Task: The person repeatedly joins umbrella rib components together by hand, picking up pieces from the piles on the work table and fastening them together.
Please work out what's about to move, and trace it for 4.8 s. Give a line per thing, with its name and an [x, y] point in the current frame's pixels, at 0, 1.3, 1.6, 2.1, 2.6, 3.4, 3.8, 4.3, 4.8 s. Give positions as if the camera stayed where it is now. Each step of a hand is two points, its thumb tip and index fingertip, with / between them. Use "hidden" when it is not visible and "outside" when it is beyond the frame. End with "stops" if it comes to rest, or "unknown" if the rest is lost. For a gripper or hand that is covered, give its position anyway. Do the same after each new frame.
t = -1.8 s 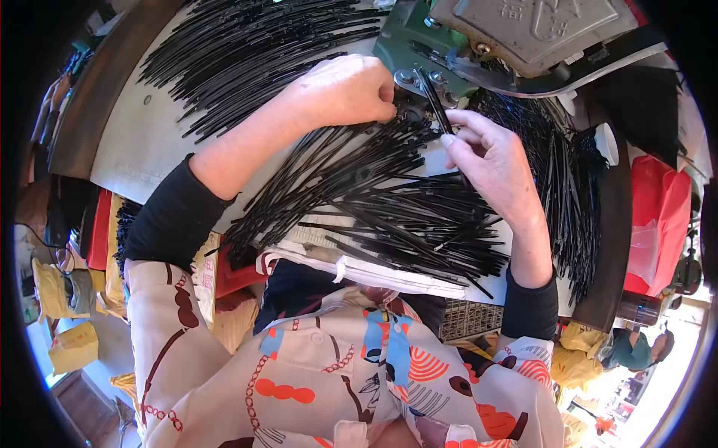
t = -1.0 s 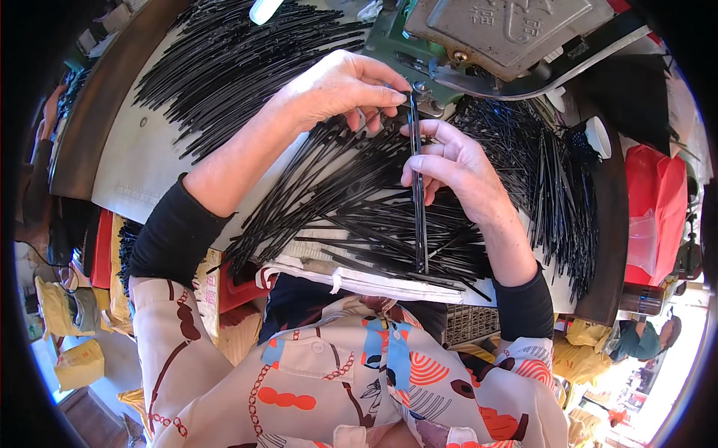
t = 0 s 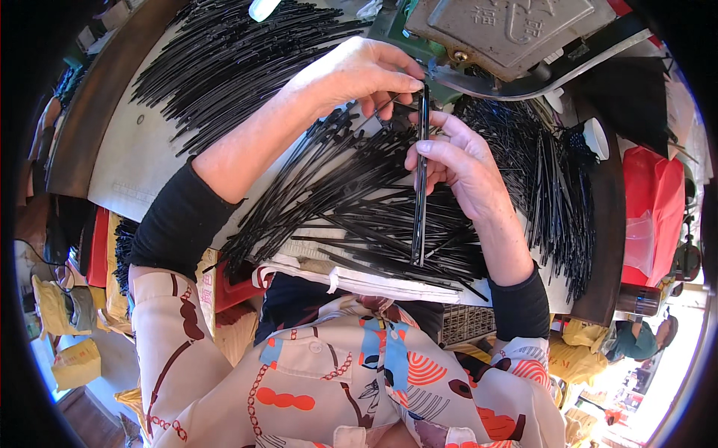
black folding umbrella rib assembly: [422, 175] [413, 177] [413, 178] [419, 174] [520, 174] hidden hidden hidden hidden
black folding umbrella rib assembly: hidden hidden hidden hidden hidden hidden [453, 148] [422, 119] [420, 113]
left hand: [427, 81]/[416, 81] [429, 88]/[409, 114] [427, 85]/[410, 111] [431, 90]/[410, 111] [425, 138]/[411, 139] [410, 182]/[400, 175] [411, 155]/[408, 150] [402, 112]/[399, 116] [404, 109]/[399, 113]
right hand: [425, 141]/[414, 127] [423, 120]/[414, 116] [424, 116]/[414, 114] [426, 116]/[412, 126] [516, 167]/[500, 157] [480, 163]/[480, 157] [472, 156]/[471, 147] [440, 142]/[428, 138] [440, 139]/[427, 134]

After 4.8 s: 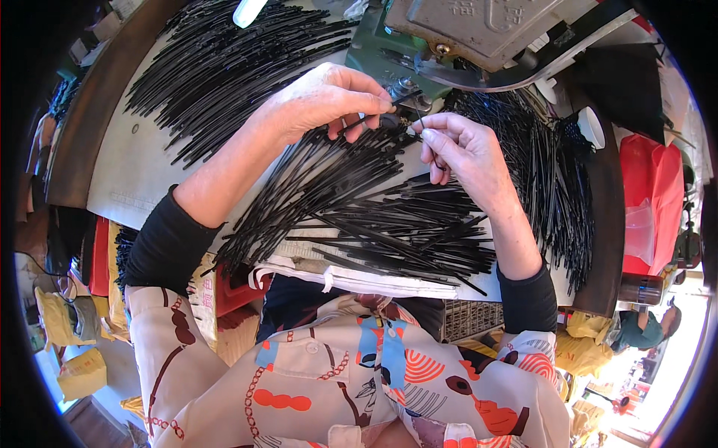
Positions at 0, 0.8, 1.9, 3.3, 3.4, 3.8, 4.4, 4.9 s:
black folding umbrella rib assembly: [408, 110] [402, 98] [457, 152] [420, 159] [420, 160] [419, 159] [411, 155] [367, 127]
left hand: [392, 106]/[388, 110] [384, 87]/[384, 97] [333, 88]/[328, 83] [399, 90]/[399, 76] [402, 91]/[398, 78] [407, 88]/[396, 100] [407, 88]/[393, 106] [395, 117]/[377, 123]
right hand: [430, 135]/[417, 130] [427, 113]/[414, 112] [483, 106]/[466, 104] [415, 118]/[402, 113] [413, 118]/[401, 114] [414, 116]/[400, 114] [411, 119]/[394, 118] [413, 126]/[402, 123]

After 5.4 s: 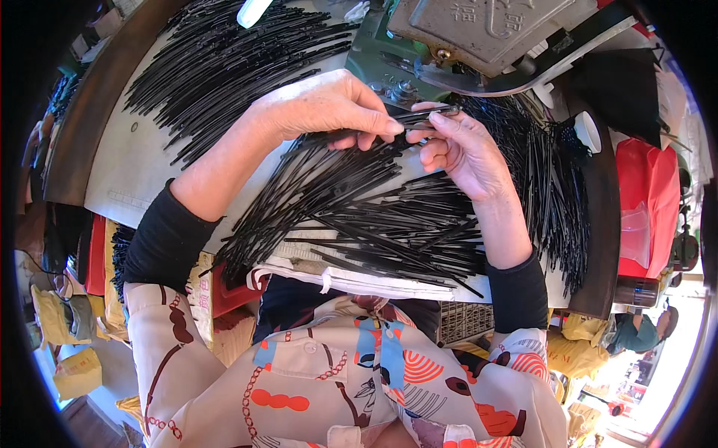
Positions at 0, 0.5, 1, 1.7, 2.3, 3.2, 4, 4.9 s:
black folding umbrella rib assembly: [395, 121] [406, 82] [410, 81] [414, 84] [403, 114] [409, 187] [408, 176] [409, 172]
left hand: [399, 131]/[384, 141] [392, 73]/[381, 90] [397, 74]/[388, 89] [397, 76]/[385, 89] [395, 113]/[384, 122] [360, 111]/[356, 111] [403, 90]/[404, 86] [412, 82]/[406, 80]
right hand: [442, 116]/[420, 112] [469, 97]/[450, 93] [472, 98]/[454, 95] [467, 99]/[451, 97] [422, 128]/[425, 114] [401, 172]/[393, 154] [409, 148]/[398, 130] [411, 139]/[399, 125]

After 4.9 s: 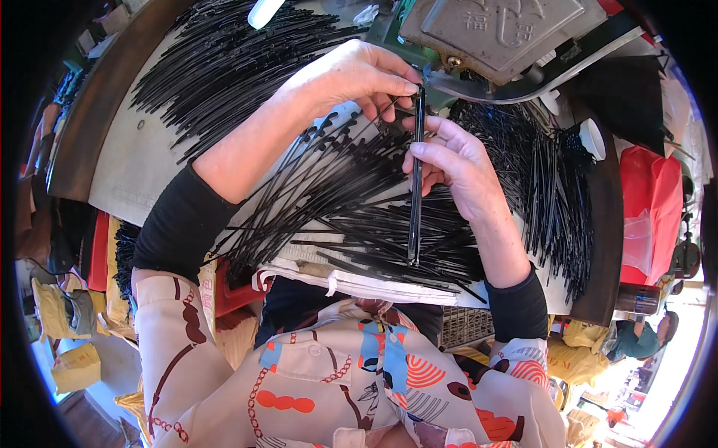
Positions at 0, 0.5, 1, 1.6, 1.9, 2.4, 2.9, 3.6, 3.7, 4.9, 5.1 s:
black folding umbrella rib assembly: [416, 177] [422, 177] [421, 179] [419, 182] [415, 180] [411, 178] [410, 180] [481, 163] [512, 178] hidden hidden
left hand: [421, 88]/[415, 85] [423, 90]/[418, 85] [417, 89]/[404, 92] [421, 97]/[408, 112] [422, 98]/[411, 116] [423, 98]/[409, 118] [422, 94]/[404, 114] [422, 120]/[400, 132] [419, 138]/[403, 143] [430, 180]/[423, 175] [425, 187]/[418, 180]
right hand: [419, 144]/[408, 130] [424, 138]/[410, 128] [423, 140]/[409, 130] [424, 130]/[417, 124] [423, 124]/[416, 119] [418, 122]/[410, 117] [418, 114]/[409, 120] [481, 148]/[459, 145] [509, 160]/[492, 155] [490, 180]/[490, 162] [489, 171]/[488, 161]

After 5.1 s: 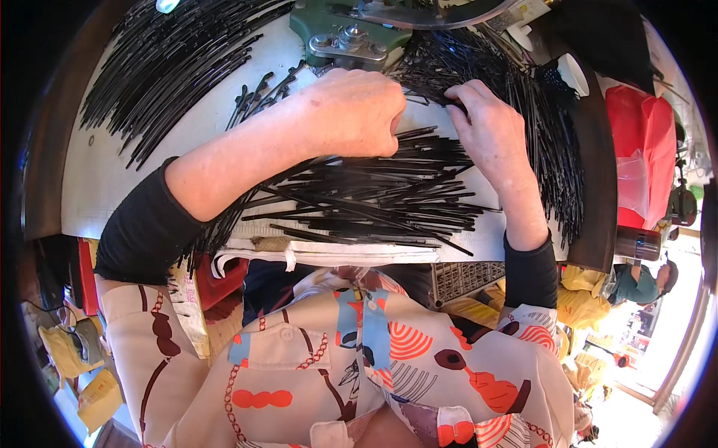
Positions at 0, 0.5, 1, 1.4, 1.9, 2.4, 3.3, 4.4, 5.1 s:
black folding umbrella rib assembly: hidden hidden [374, 82] [344, 67] [354, 63] [349, 59] [349, 43] [423, 98] [364, 121]
left hand: [384, 135]/[376, 128] [376, 125]/[371, 118] [364, 93]/[358, 92] [337, 69]/[336, 74] [333, 64]/[333, 69] [329, 61]/[331, 68] [325, 44]/[330, 54] [232, 67]/[226, 66] [322, 60]/[322, 53]
right hand: [457, 109]/[455, 99] [450, 98]/[448, 89] [467, 68]/[463, 56] [416, 93]/[418, 65] [389, 94]/[384, 84] [384, 70]/[370, 71] [382, 51]/[365, 53] [438, 51]/[416, 49] [356, 90]/[340, 80]

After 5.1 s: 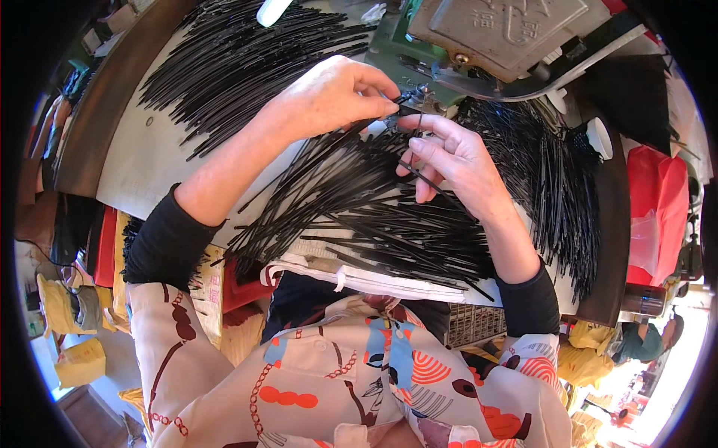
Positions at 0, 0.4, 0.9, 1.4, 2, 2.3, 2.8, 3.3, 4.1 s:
black folding umbrella rib assembly: [420, 170] [425, 165] [426, 164] [426, 164] [375, 120] [400, 120] [415, 86] [420, 84] [424, 135]
left hand: [392, 108]/[389, 99] [407, 100]/[403, 88] [408, 99]/[404, 86] [411, 97]/[405, 91] [412, 105]/[407, 108] [399, 129]/[390, 130] [395, 82]/[381, 96] [401, 78]/[388, 90] [416, 127]/[402, 133]
right hand: [418, 142]/[403, 128] [423, 135]/[408, 121] [424, 132]/[410, 119] [423, 131]/[409, 120] [401, 163]/[385, 157] [435, 128]/[422, 123] [481, 106]/[464, 101] [478, 104]/[464, 99] [427, 144]/[426, 127]

